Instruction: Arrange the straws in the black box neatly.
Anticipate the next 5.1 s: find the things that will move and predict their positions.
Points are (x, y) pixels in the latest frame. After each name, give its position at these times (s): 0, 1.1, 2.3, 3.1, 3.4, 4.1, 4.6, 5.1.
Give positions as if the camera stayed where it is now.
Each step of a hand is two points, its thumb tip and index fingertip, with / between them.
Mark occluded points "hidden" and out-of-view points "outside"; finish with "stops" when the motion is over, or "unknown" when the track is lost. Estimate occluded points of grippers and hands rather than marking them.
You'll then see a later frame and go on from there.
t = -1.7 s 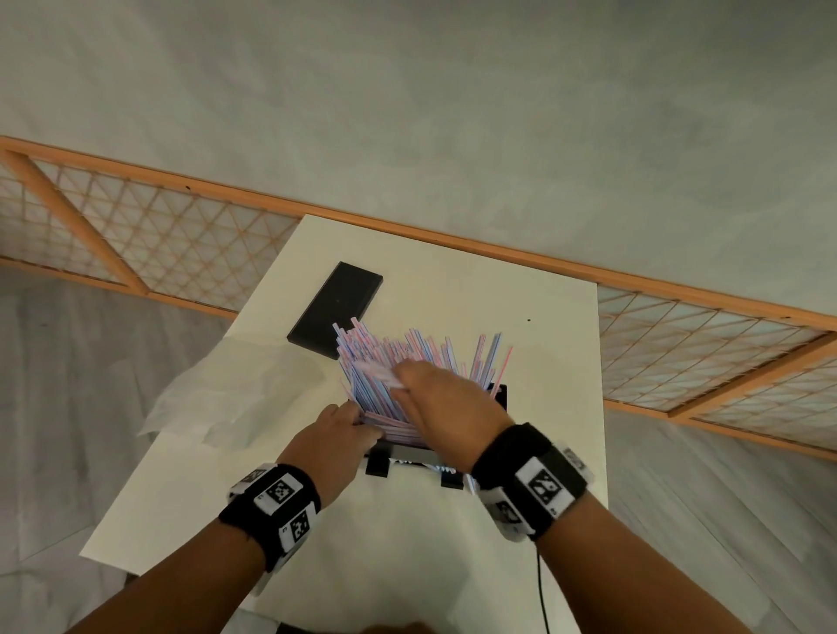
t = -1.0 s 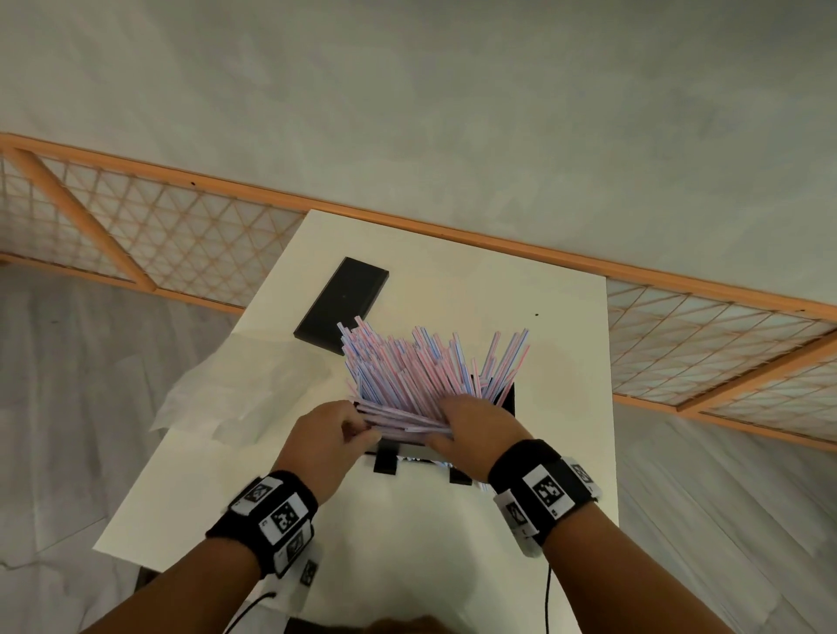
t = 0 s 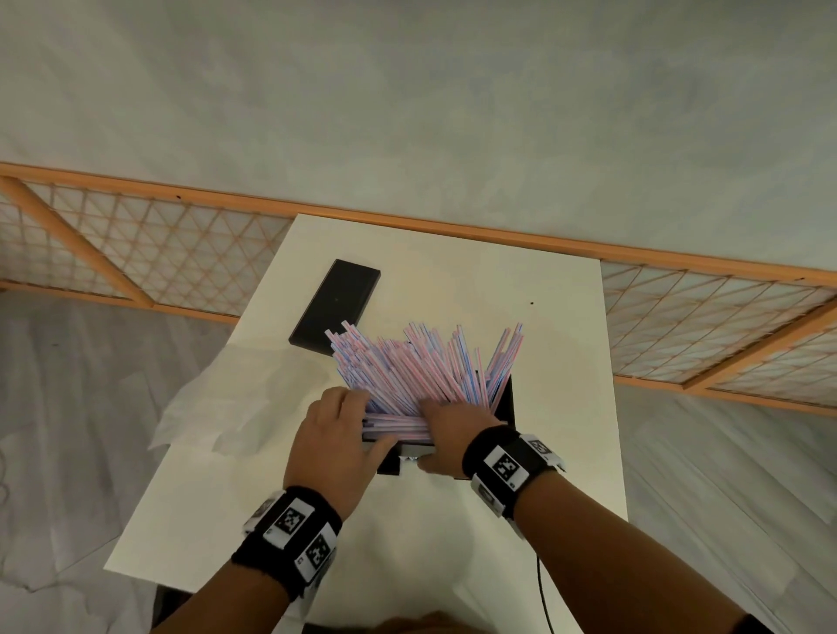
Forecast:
left hand: (393, 439)/(371, 404) (396, 436)/(390, 436) (394, 460)/(401, 445) (443, 402)/(416, 335) (404, 386)/(410, 381) (386, 420)/(392, 410) (384, 429)/(403, 420) (405, 449)/(417, 439)
right hand: (418, 459)/(427, 417) (402, 471)/(417, 441) (495, 367)/(514, 367) (447, 364)/(450, 368) (415, 402)/(416, 397) (468, 426)/(464, 428) (431, 451)/(438, 434) (438, 450)/(439, 426)

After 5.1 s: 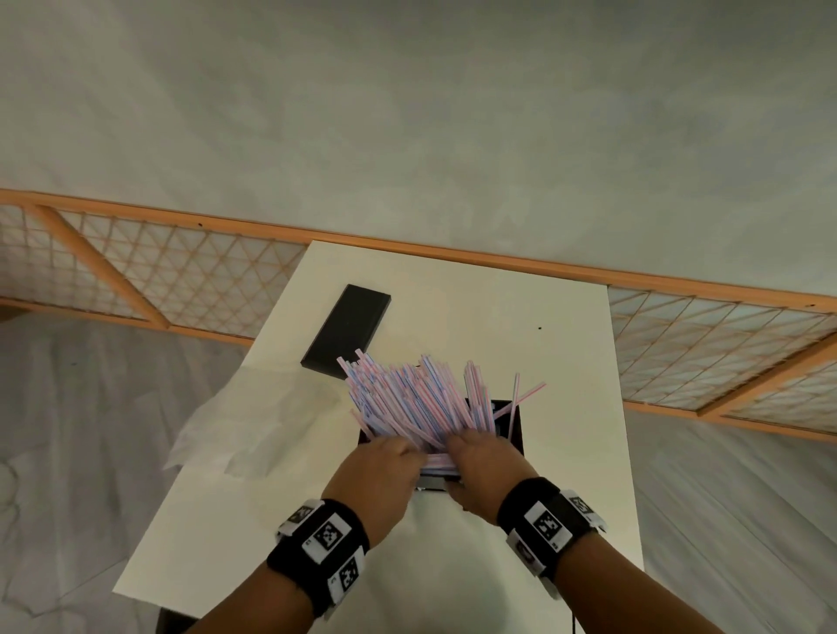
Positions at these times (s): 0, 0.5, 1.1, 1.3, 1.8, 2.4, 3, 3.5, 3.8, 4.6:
left hand: (415, 473)/(426, 463) (410, 450)/(405, 454) (374, 410)/(363, 411) (366, 401)/(361, 406) (370, 402)/(361, 417) (344, 356)/(348, 362) (371, 416)/(348, 406) (379, 405)/(359, 394) (388, 400)/(382, 401) (325, 347)/(325, 355)
right hand: (447, 475)/(448, 451) (446, 479)/(447, 461) (461, 466)/(465, 445) (459, 454)/(469, 450) (445, 459)/(452, 460) (419, 453)/(432, 391) (448, 452)/(447, 435) (484, 408)/(534, 385) (468, 407)/(490, 369) (449, 373)/(444, 362)

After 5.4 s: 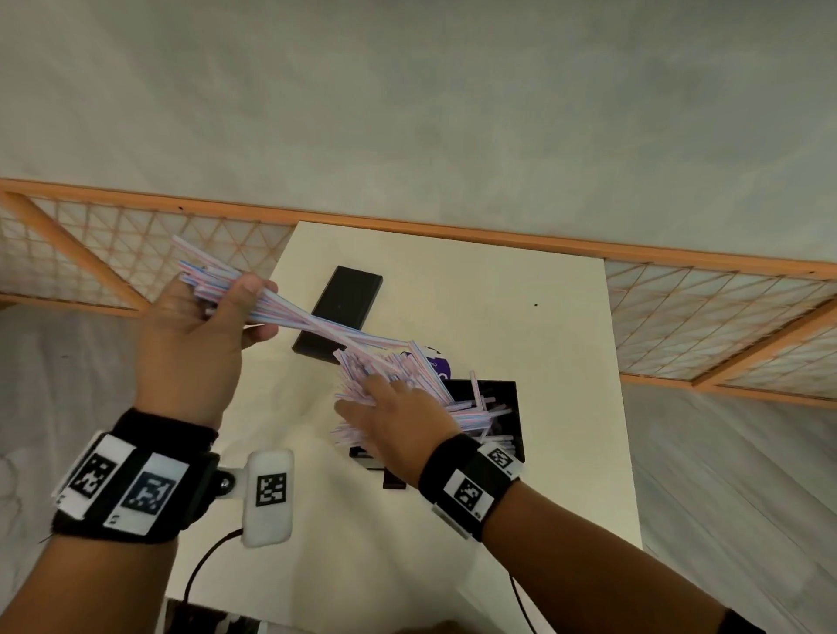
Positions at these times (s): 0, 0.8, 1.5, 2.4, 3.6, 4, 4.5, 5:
bunch of pink and blue straws: (399, 379) (407, 398) (408, 405) (414, 396) (397, 389) (404, 390) (413, 392) (405, 391)
left hand: (245, 278)/(255, 281) (380, 381)/(376, 385) (354, 384)/(356, 384) (471, 475)/(444, 408) (453, 486)/(441, 449) (412, 458)/(421, 443) (409, 473)/(432, 431) (409, 468)/(428, 419)
right hand: (368, 445)/(348, 412) (440, 474)/(445, 402) (486, 469)/(454, 441) (485, 402)/(475, 389) (439, 436)/(430, 431) (445, 432)/(443, 426) (441, 480)/(446, 446) (449, 461)/(442, 425)

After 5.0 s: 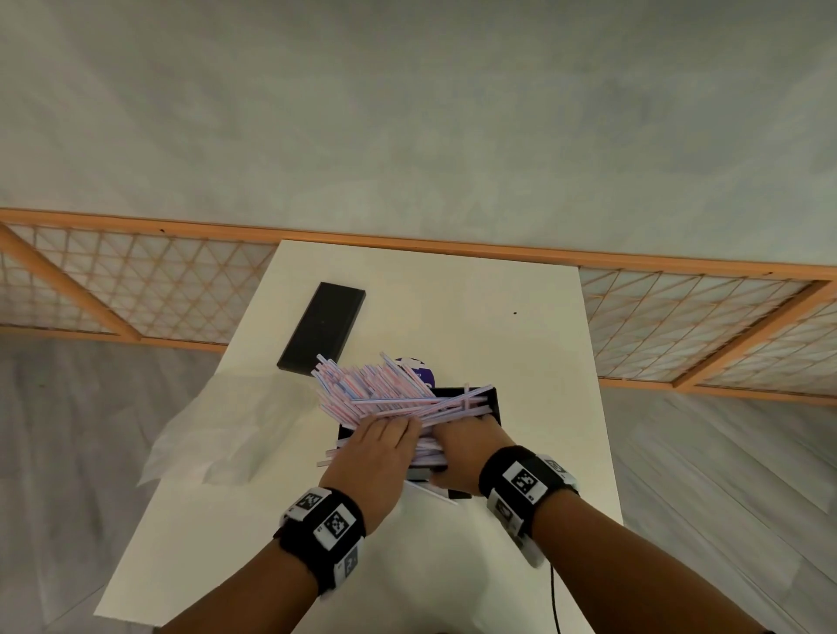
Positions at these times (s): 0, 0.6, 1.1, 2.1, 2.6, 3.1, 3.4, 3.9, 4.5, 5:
bunch of pink and blue straws: (390, 401) (394, 409) (397, 406) (394, 413) (401, 419) (403, 423) (403, 423) (403, 423) (386, 433) (385, 438)
left hand: (395, 477)/(412, 427) (409, 471)/(412, 456) (379, 505)/(394, 489) (378, 499)/(390, 491) (379, 509)/(393, 498) (442, 513)/(434, 519) (439, 514)/(434, 538) (437, 489)/(442, 514) (410, 546)/(401, 573) (394, 552)/(374, 579)
right hand: (434, 467)/(426, 432) (425, 500)/(424, 460) (433, 473)/(429, 438) (450, 461)/(440, 449) (498, 455)/(490, 446) (475, 488)/(487, 510) (485, 520)/(503, 542) (522, 604)/(538, 625) (459, 466)/(442, 439) (418, 504)/(431, 483)

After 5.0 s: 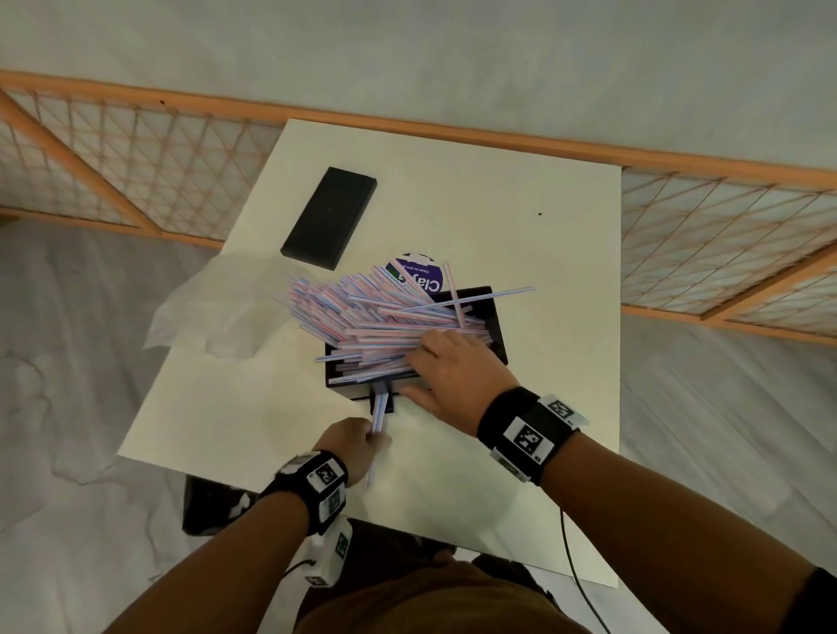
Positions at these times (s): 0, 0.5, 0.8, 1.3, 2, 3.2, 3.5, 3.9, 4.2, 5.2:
bunch of pink and blue straws: (382, 324) (386, 314) (391, 312) (384, 305) (401, 308) (380, 315) (378, 313) (379, 310) (374, 300) (380, 310)
left hand: (386, 431)/(365, 451) (363, 454)/(341, 475) (343, 461)/(314, 483) (358, 345)/(319, 355) (402, 334)/(395, 322) (372, 348)/(349, 299) (376, 348)/(350, 295) (359, 342)/(349, 289) (383, 369)/(406, 334) (371, 369)/(394, 344)
right hand: (408, 383)/(424, 367) (419, 376)/(417, 371) (422, 374)/(419, 367) (459, 364)/(445, 339) (493, 319)/(491, 304) (420, 345)/(427, 326) (406, 347)/(405, 343) (414, 343)/(421, 343) (414, 349)/(414, 350) (423, 392)/(430, 366)

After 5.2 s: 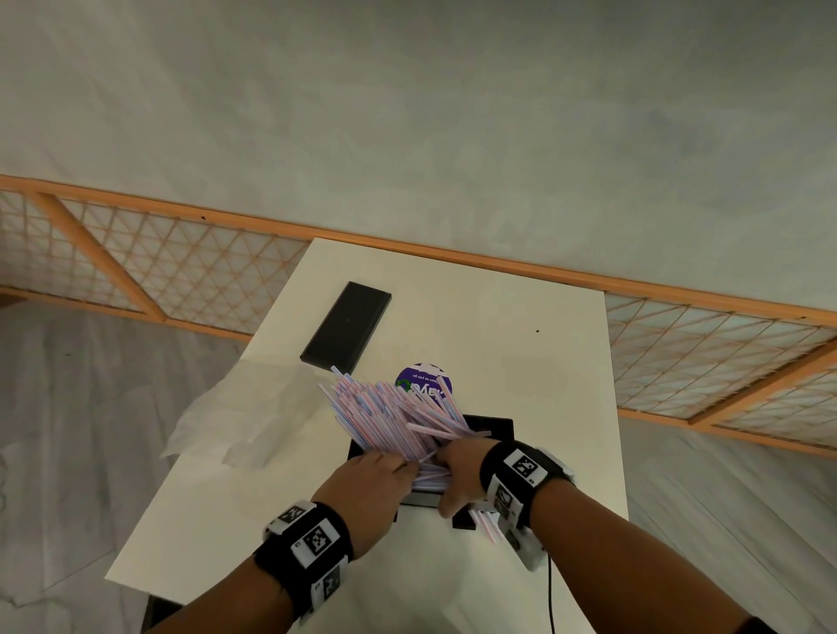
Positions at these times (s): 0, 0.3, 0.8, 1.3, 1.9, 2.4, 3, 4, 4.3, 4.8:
left hand: (395, 489)/(416, 462) (411, 478)/(418, 454) (399, 455)/(404, 444) (422, 493)/(422, 483) (416, 470)/(411, 457) (416, 460)/(406, 448) (349, 456)/(373, 445) (403, 483)/(396, 474) (407, 477)/(396, 473) (403, 485)/(394, 467)
right hand: (443, 514)/(448, 484) (442, 518)/(445, 475) (454, 468)/(448, 443) (444, 461)/(445, 463) (427, 416)/(437, 411) (451, 354)/(462, 365) (394, 468)/(401, 441) (438, 523)/(445, 479) (443, 508)/(443, 458) (431, 515)/(438, 485)

